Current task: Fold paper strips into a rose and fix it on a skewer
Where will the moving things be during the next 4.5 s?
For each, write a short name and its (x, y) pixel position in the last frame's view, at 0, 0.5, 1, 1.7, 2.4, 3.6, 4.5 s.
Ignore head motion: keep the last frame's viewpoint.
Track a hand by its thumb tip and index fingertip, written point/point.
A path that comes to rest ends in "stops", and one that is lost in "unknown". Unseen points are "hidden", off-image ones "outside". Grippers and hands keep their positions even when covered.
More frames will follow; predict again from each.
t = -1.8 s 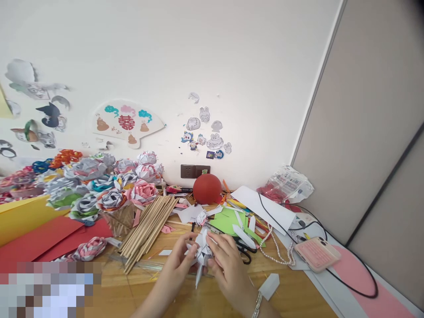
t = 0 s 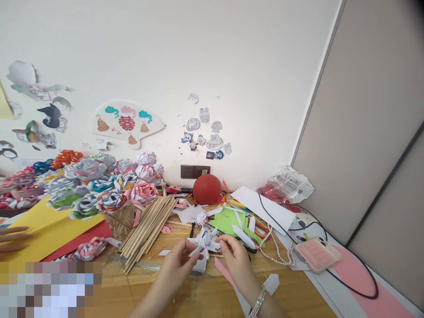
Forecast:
white folded paper strip rose: (205, 243) (207, 247) (206, 273) stops
left hand: (203, 252)/(197, 254) (201, 255)/(197, 260) (208, 266)/(212, 263) (204, 258)/(205, 266) (205, 260)/(206, 264) (202, 261)/(202, 262) (203, 261)/(201, 265)
right hand: (221, 240)/(216, 244) (224, 239)/(220, 242) (210, 257)/(207, 255) (211, 258)/(204, 254) (210, 260)/(207, 260) stops

